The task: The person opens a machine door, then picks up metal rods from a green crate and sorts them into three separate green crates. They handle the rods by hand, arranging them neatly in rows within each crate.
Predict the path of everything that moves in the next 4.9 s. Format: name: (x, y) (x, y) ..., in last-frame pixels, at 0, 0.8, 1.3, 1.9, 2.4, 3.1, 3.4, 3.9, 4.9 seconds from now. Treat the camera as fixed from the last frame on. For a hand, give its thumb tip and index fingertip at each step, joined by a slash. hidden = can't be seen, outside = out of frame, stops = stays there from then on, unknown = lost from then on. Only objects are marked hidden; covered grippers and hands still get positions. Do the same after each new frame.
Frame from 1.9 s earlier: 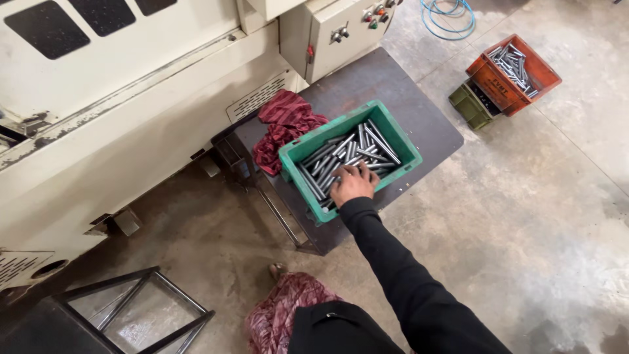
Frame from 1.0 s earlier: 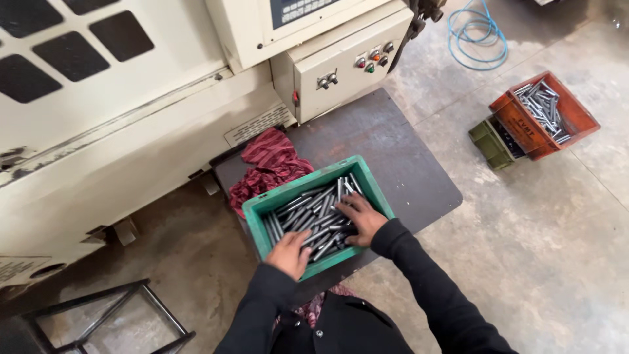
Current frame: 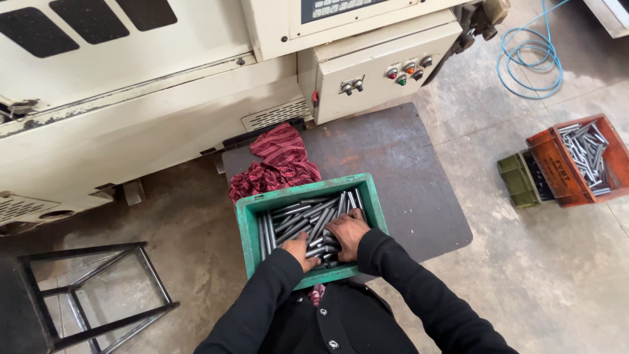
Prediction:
bundle of steel rods: hidden hidden hidden hidden (302, 212) (297, 233) (296, 233) (256, 217) (270, 202)
handful of steel rods: (336, 232) (336, 201) (331, 187) (321, 176) (324, 182) (312, 208) (306, 210) (320, 192) (326, 200)
left hand: (323, 260)/(306, 234) (316, 235)/(310, 215) (324, 242)/(313, 223) (314, 224)/(305, 210) (316, 215)/(308, 205) (306, 244)/(296, 230) (311, 249)/(292, 221) (269, 195)/(266, 197) (281, 196)/(266, 186)
right hand: (339, 257)/(323, 225) (321, 218)/(324, 207) (317, 198)/(319, 188) (308, 188)/(309, 180) (314, 194)/(316, 180) (309, 227)/(310, 208) (308, 232)/(304, 208) (308, 211)/(306, 190) (316, 178)/(316, 178)

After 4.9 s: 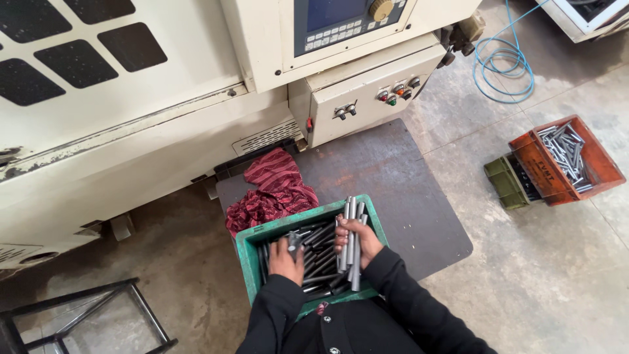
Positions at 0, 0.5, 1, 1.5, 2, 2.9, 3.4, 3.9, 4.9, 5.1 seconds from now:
bundle of steel rods: (294, 246) (290, 250) (287, 246) (286, 248) (291, 239) (289, 236) (272, 235) (274, 224) (285, 246) (281, 239)
handful of steel rods: (351, 241) (333, 246) (328, 249) (333, 245) (331, 239) (320, 239) (329, 220) (323, 228) (318, 244) (315, 240)
left hand: (304, 239)/(288, 229) (311, 260)/(299, 233) (309, 267)/(292, 234) (304, 267)/(291, 243) (304, 237)/(293, 227) (305, 238)/(295, 225) (292, 232)/(281, 227) (293, 220)/(286, 211) (305, 248)/(296, 232) (303, 238)/(293, 223)
right hand: (340, 219)/(339, 219) (314, 228)/(315, 231) (309, 238)/(311, 237) (315, 231)/(318, 231) (312, 230)/(315, 228) (302, 240)/(301, 236) (318, 213)/(316, 211) (307, 226)/(308, 228) (304, 246)/(303, 248) (300, 242)/(301, 244)

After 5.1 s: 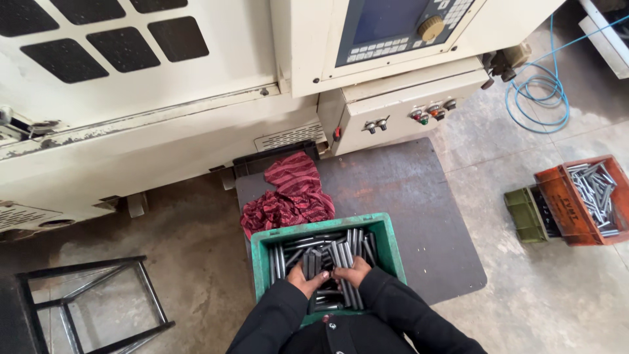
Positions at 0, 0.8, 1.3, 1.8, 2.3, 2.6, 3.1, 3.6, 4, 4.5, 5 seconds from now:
bundle of steel rods: (313, 264) (305, 285) (294, 282) (278, 297) (257, 302) (240, 304) (239, 301) (239, 304) (232, 308) (235, 308) (233, 313)
small handful of steel rods: hidden hidden hidden (329, 261) (329, 261) (329, 261) (320, 258) (318, 262) (338, 268) (324, 268) (315, 267)
left hand: (335, 267)/(326, 249) (318, 256)/(324, 263) (306, 269)/(316, 256) (271, 277)/(277, 253) (239, 291)/(249, 265) (218, 293)/(229, 268) (221, 290)/(232, 264) (223, 293)/(234, 265) (215, 297)/(228, 268) (222, 296)/(231, 267) (221, 300)/(229, 270)
right hand: (329, 267)/(329, 270) (325, 269)/(326, 256) (310, 308)/(306, 264) (342, 260)/(351, 234) (325, 269)/(339, 237) (326, 268)/(338, 236) (319, 278)/(336, 239) (320, 272)/(329, 242) (337, 263)/(344, 234) (325, 265)/(333, 239) (305, 271)/(310, 260)

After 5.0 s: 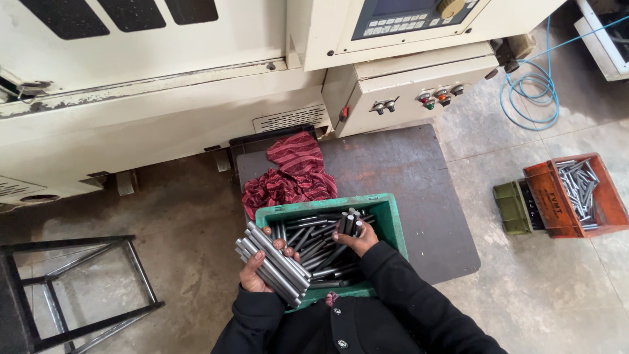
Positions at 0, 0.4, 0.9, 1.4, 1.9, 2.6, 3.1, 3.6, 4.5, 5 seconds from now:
bundle of steel rods: (273, 264) (271, 266) (263, 269) (248, 269) (244, 266) (252, 267) (253, 263) (258, 264) (256, 261) (252, 261)
small handful of steel rods: (349, 225) (349, 226) (339, 231) (320, 229) (328, 215) (295, 247) (297, 243) (301, 246) (330, 226) (327, 223)
left hand: (263, 250)/(267, 224) (261, 251)/(265, 224) (252, 253)/(258, 226) (236, 254)/(243, 227) (235, 250)/(241, 226) (242, 251)/(249, 226) (243, 250)/(250, 224) (248, 251)/(254, 224) (246, 246)/(253, 222) (242, 247)/(249, 221)
right hand: (331, 234)/(335, 224) (331, 228)/(334, 227) (322, 234)/(329, 234) (310, 230)/(317, 236) (321, 217)/(326, 214) (290, 257)/(289, 248) (292, 260)/(286, 246) (303, 273)/(292, 255) (320, 234)/(327, 228) (318, 232)/(323, 226)

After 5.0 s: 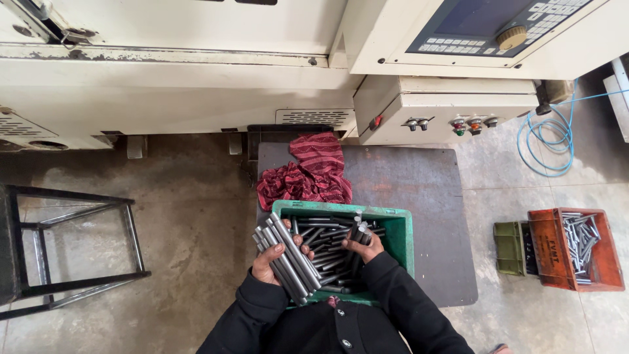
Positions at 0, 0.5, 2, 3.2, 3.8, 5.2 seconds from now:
bundle of steel rods: (287, 258) (288, 257) (291, 259) (307, 267) (340, 265) (302, 234)
small handful of steel rods: (359, 234) (381, 241) (351, 254) (363, 249) (373, 235) (365, 278)
left hand: (281, 243)/(288, 217) (283, 243)/(289, 217) (285, 244)/(291, 217) (305, 249)/(309, 222) (353, 253)/(343, 230) (348, 326)/(343, 292)
right hand: (341, 240)/(346, 235) (384, 221)/(378, 226) (333, 256)/(337, 248) (350, 265)/(358, 233) (372, 259)/(376, 231) (363, 293)/(367, 260)

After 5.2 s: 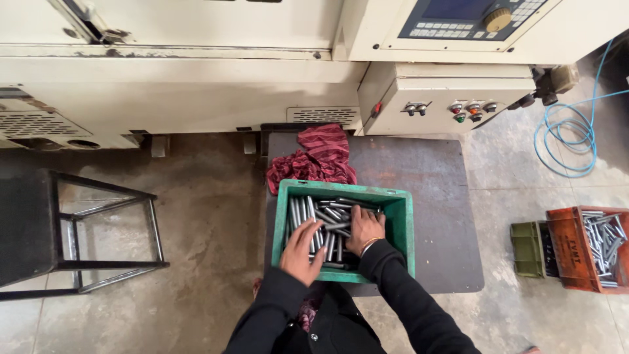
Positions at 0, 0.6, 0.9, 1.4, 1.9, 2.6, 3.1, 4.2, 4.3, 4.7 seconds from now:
small handful of steel rods: (352, 222) (326, 294) outside (324, 331) (376, 257) (367, 182) hidden hidden hidden hidden
left hand: (328, 245)/(324, 214) outside outside outside (372, 288)/(360, 279) (359, 198)/(348, 187) (237, 332)/(219, 322) outside outside outside
right hand: (350, 237)/(354, 206) (321, 309)/(336, 280) outside outside/(333, 309) (377, 292)/(386, 255) (373, 199)/(381, 181) (296, 252)/(288, 212) outside outside outside

